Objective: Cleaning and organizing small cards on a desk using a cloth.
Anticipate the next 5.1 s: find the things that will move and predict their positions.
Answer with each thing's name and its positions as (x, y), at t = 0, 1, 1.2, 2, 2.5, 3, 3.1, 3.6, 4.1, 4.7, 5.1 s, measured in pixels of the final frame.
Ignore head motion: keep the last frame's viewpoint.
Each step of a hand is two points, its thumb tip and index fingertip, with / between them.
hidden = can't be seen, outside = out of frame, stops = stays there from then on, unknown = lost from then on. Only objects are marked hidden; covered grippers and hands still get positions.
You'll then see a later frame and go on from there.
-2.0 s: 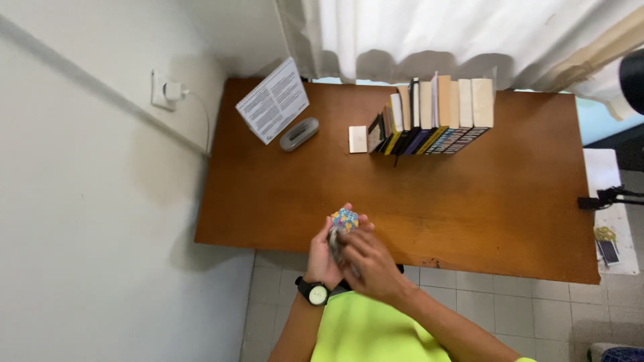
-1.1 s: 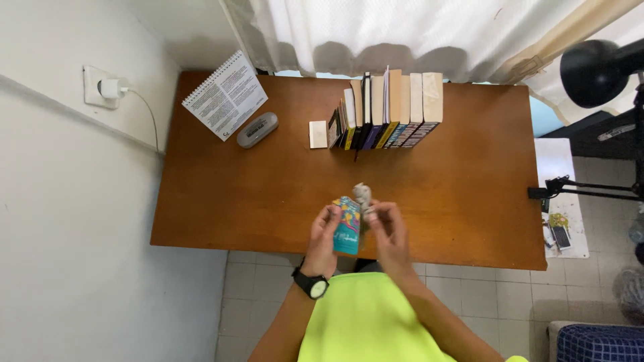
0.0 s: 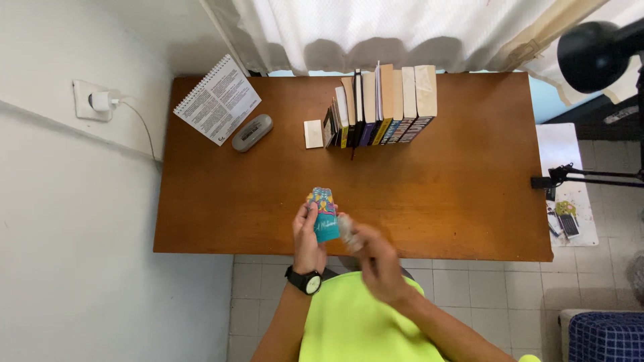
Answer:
teal card with colorful pattern: (324, 214) (321, 199) (317, 200) (308, 168) (317, 122) (322, 126) (323, 124) (324, 128) hidden hidden hidden
small gray cloth: (349, 232) (336, 205) (346, 205) (350, 210) stops
left hand: (313, 206)/(326, 200) (311, 201)/(318, 194) (304, 202)/(310, 197) (308, 171)/(311, 163) (314, 140)/(323, 134) (320, 137)/(326, 133) (318, 137)/(325, 132) (316, 171)/(319, 166) (420, 244)/(423, 241) (580, 290)/(579, 288) (626, 263)/(622, 260)
right hand: (355, 248)/(351, 233) (348, 222)/(342, 213) (355, 216)/(350, 207) (320, 169)/(321, 172) (318, 133)/(323, 133) (323, 143)/(327, 139) (323, 145)/(327, 141) (343, 169)/(343, 164) (462, 258)/(461, 253) (615, 310)/(612, 304) (638, 278)/(634, 273)

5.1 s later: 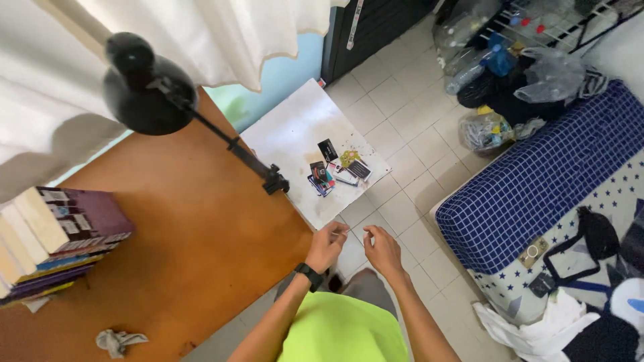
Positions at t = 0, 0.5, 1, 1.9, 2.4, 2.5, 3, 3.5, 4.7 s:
pale green square card: (346, 179) (346, 179) (342, 178) (337, 177) (330, 180) (330, 183) (346, 187) (315, 302) outside
left hand: (344, 235)/(346, 230) (355, 192)/(351, 187) (345, 184)/(336, 179) (348, 176)/(347, 181) (334, 182)/(333, 190) (333, 184)/(331, 189) (350, 191)/(348, 199) (302, 313)/(306, 304) outside
right hand: (366, 236)/(366, 230) (367, 181)/(366, 171) (349, 175)/(345, 154) (352, 169)/(350, 152) (350, 172)/(349, 158) (351, 172)/(349, 158) (358, 177)/(354, 173) (316, 288)/(311, 283) outside

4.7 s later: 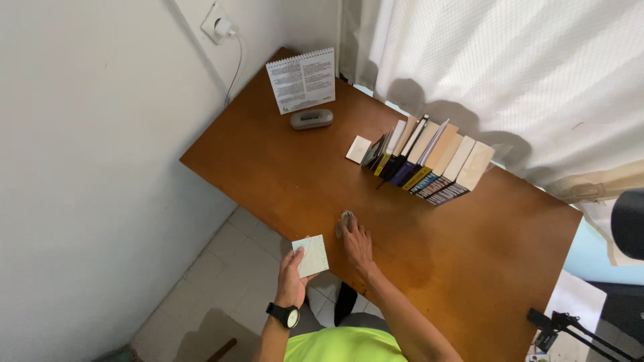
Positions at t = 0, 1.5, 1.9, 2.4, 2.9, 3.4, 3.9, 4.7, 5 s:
small gray cloth: (346, 221) (371, 201) (365, 208) (363, 215) (385, 210) (379, 220) (356, 217) (346, 227) (357, 243)
pale green square card: (311, 255) (343, 203) (353, 205) (347, 209) (365, 218) (357, 208) (359, 199) (327, 198) (338, 187)
left hand: (299, 248)/(309, 238) (338, 183)/(355, 188) (355, 196)/(368, 188) (339, 186)/(361, 195) (358, 210)/(355, 204) (348, 202)/(346, 192) (335, 185)/(367, 202) (328, 201)/(331, 196) (339, 197)/(335, 173)
right hand: (346, 238)/(341, 218) (352, 201)/(359, 199) (350, 218)/(357, 216) (357, 218)/(359, 218) (384, 206)/(389, 205) (379, 222)/(380, 214) (349, 229)/(348, 211) (343, 229)/(345, 219) (331, 184)/(337, 182)

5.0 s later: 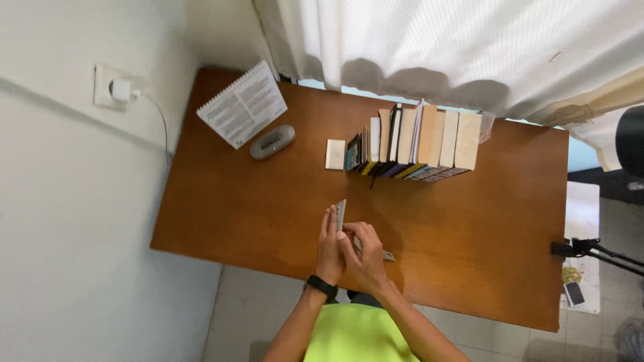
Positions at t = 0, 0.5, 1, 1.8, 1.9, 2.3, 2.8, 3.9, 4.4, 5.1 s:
pale green square card: (340, 216) (344, 162) (346, 151) (350, 149) (350, 149) (350, 149) hidden hidden hidden hidden
left hand: (348, 230)/(332, 206) (333, 174)/(342, 165) (339, 153)/(347, 152) (329, 169)/(329, 156) (330, 169)/(330, 157) (329, 174)/(329, 162) (388, 250)/(390, 240) outside (629, 338)/(623, 328) (574, 297)/(568, 278)
right hand: (340, 234)/(345, 227) (342, 167)/(344, 168) (344, 157)/(351, 154) (340, 166)/(345, 162) (341, 165)/(346, 160) (342, 173)/(345, 167) (418, 277)/(416, 269) outside (637, 343)/(631, 339) (590, 290)/(605, 280)

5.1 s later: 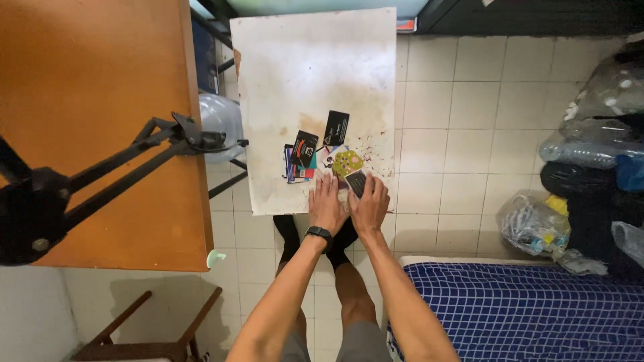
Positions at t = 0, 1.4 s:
left hand: (339, 202)/(334, 177) (338, 183)/(329, 163)
right hand: (350, 190)/(369, 172) (350, 174)/(376, 160)

